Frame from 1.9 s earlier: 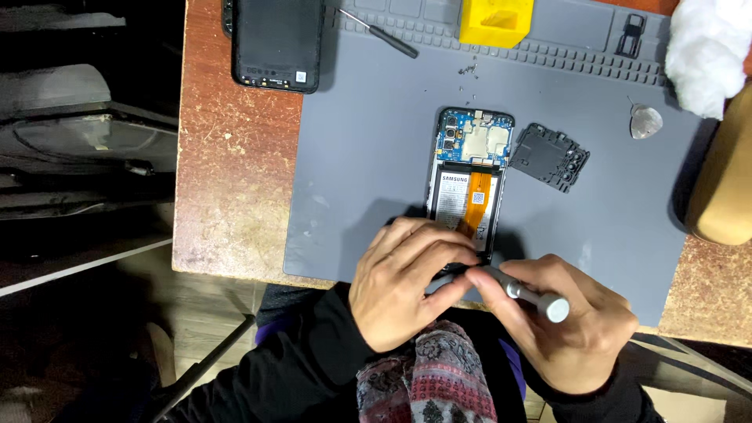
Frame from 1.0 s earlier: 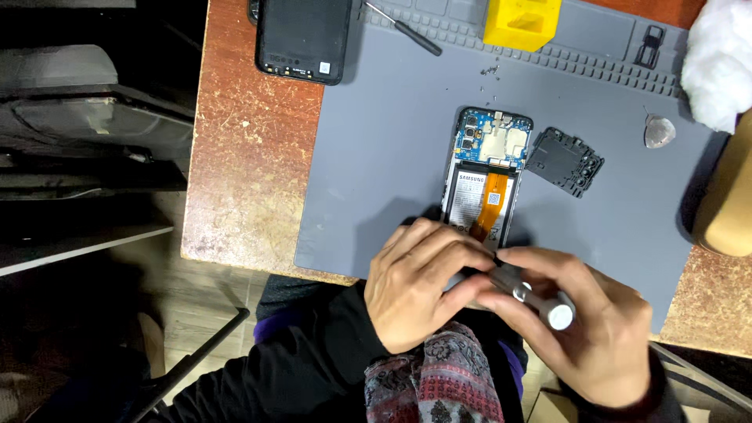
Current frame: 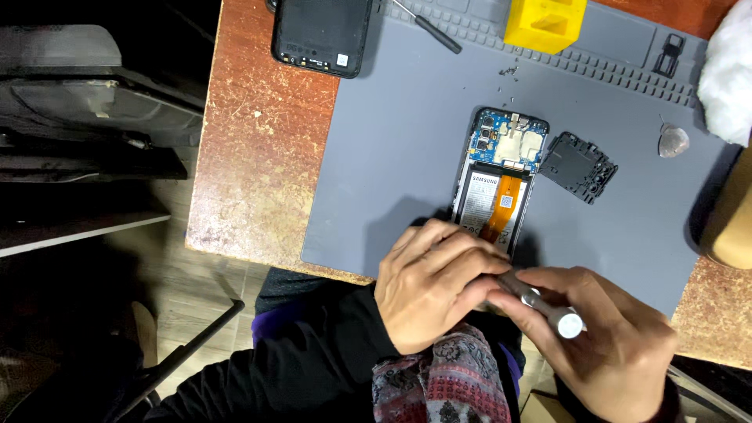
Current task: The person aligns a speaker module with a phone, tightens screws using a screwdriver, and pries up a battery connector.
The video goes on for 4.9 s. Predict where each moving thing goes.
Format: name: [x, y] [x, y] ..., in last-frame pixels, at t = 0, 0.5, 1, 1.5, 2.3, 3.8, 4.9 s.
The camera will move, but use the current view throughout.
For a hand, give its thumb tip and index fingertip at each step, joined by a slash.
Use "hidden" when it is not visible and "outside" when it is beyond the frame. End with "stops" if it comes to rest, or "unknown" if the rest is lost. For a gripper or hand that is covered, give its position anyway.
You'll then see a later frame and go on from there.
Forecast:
silver precision screwdriver: [535, 301] [554, 296] [552, 296] [549, 293] [548, 290] [546, 295] [539, 305]
left hand: [505, 273]/[503, 266] [515, 286]/[500, 268] [505, 277]/[494, 260] [505, 274]/[495, 259] [498, 264]/[492, 262] [495, 267]/[495, 260] [515, 285]/[505, 262]
right hand: [498, 294]/[532, 276] [519, 290]/[538, 279] [521, 286]/[544, 277] [518, 283]/[539, 274] [512, 281]/[537, 271] [510, 286]/[537, 276] [502, 294]/[525, 282]

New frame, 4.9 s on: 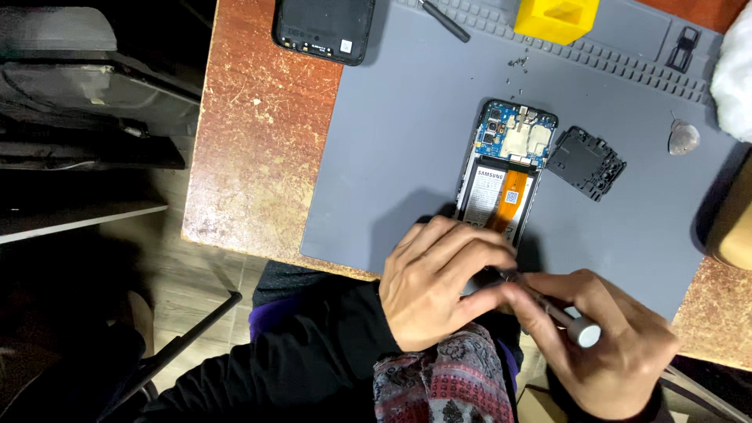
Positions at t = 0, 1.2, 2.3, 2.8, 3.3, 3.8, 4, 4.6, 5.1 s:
silver precision screwdriver: [544, 304] [547, 296] [549, 295] [543, 295] [534, 297] [537, 298] [549, 292] [584, 269] [643, 92]
left hand: [520, 284]/[510, 260] [513, 283]/[505, 265] [510, 284]/[510, 264] [510, 286]/[518, 255] [510, 290]/[510, 261] [513, 289]/[514, 259] [513, 284]/[513, 260] [512, 278]/[514, 246] [501, 258]/[505, 236]
right hand: [507, 293]/[531, 281] [508, 287]/[542, 276] [504, 295]/[537, 271] [501, 301]/[522, 266] [500, 292]/[531, 278] [502, 296]/[525, 276] [504, 293]/[531, 270] [532, 266]/[558, 248] [636, 80]/[632, 81]

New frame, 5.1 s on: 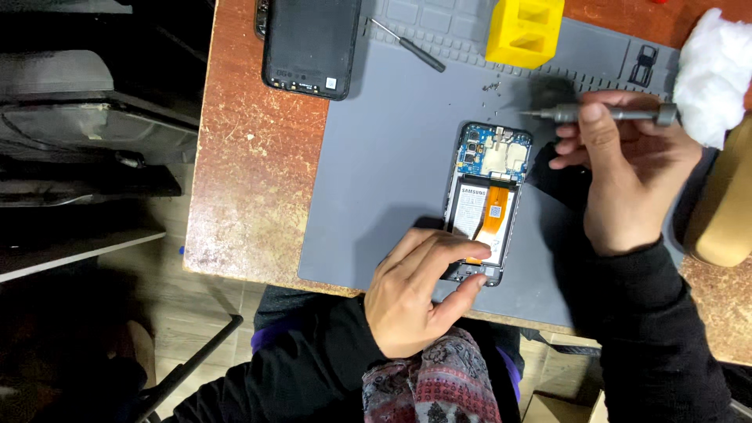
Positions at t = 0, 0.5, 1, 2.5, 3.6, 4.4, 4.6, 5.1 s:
silver precision screwdriver: [599, 113] [578, 113] [590, 215] [506, 289] [505, 294] [498, 301] [492, 296] [478, 290]
left hand: [481, 273]/[482, 252] [479, 269]/[482, 250] [457, 259]/[460, 240] [442, 279]/[441, 250] [441, 278]/[440, 250] [439, 279]/[437, 250] [442, 280]/[438, 252] [442, 274]/[440, 262]
right hand: [591, 103]/[589, 102] [570, 102]/[570, 103] [587, 210]/[584, 201] [496, 301]/[501, 286] [492, 302]/[498, 287] [478, 299]/[490, 281] [466, 286]/[483, 283] [451, 301]/[458, 280]

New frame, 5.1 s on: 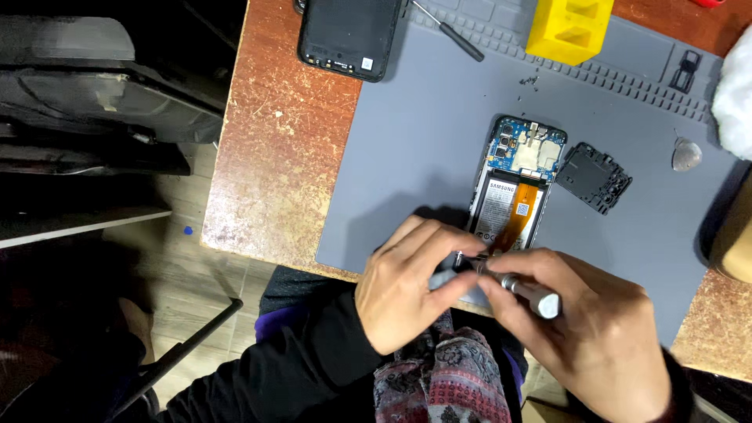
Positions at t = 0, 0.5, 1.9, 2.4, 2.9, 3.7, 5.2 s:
silver precision screwdriver: [511, 284] [514, 286] [508, 289] [508, 284] [515, 288] [515, 284] [640, 145]
left hand: [474, 266]/[472, 253] [486, 273]/[482, 251] [478, 271]/[480, 250] [477, 277]/[480, 250] [484, 276]/[482, 246] [478, 276]/[480, 252] [480, 262]/[475, 237]
right hand: [481, 293]/[490, 273] [481, 285]/[508, 273] [476, 285]/[495, 272] [475, 293]/[490, 264] [481, 287]/[494, 270] [479, 285]/[504, 265] [637, 134]/[641, 136]

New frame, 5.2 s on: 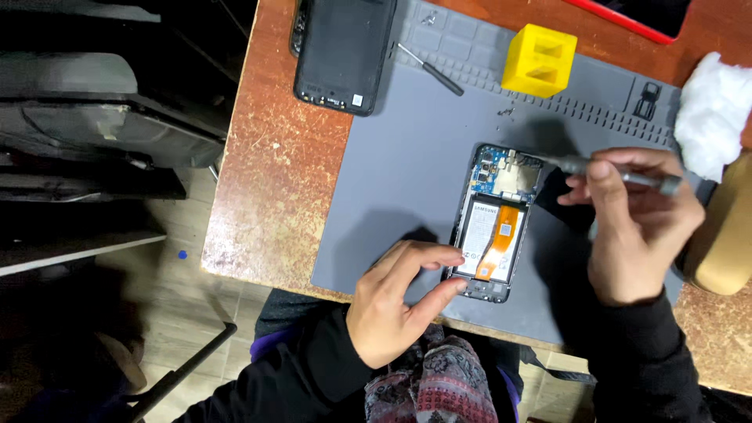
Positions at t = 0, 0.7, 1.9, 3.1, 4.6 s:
silver precision screwdriver: [602, 172] [575, 161] [552, 277] [501, 312] [505, 324]
left hand: [462, 283]/[456, 259] [455, 272]/[455, 254] [431, 267]/[436, 252] [438, 291]/[440, 272] [438, 287]/[441, 271]
right hand: [598, 162]/[602, 164] [568, 154]/[579, 153] [549, 276]/[557, 260] [492, 319]/[503, 308] [490, 325]/[500, 314]

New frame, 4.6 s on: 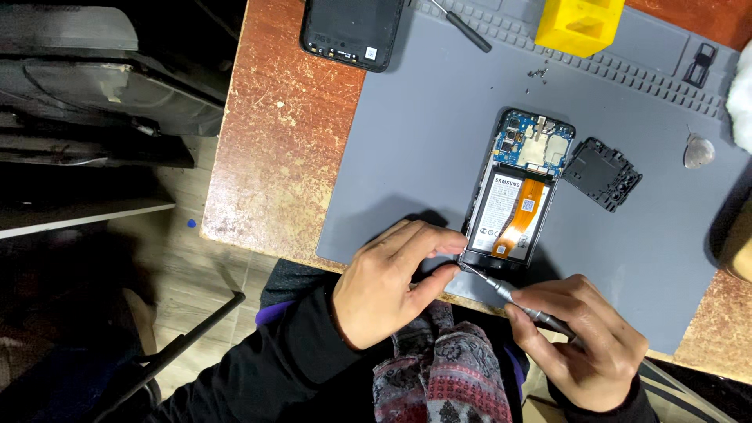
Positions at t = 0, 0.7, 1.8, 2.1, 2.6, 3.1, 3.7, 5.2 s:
silver precision screwdriver: [526, 307] [523, 314] [532, 311] [529, 310] [523, 316] [515, 307] [507, 308] [511, 301]
left hand: [455, 265]/[460, 247] [454, 261]/[462, 240] [452, 259]/[461, 239] [451, 259]/[461, 240] [449, 263]/[459, 243] [477, 279]/[471, 268] [478, 284]/[477, 260] [478, 283]/[481, 255]
right hand: [509, 307]/[521, 296] [504, 311]/[514, 300] [505, 301]/[523, 288] [500, 301]/[523, 291] [493, 305]/[512, 288] [479, 297]/[502, 281] [476, 300]/[495, 288] [478, 296]/[501, 286]

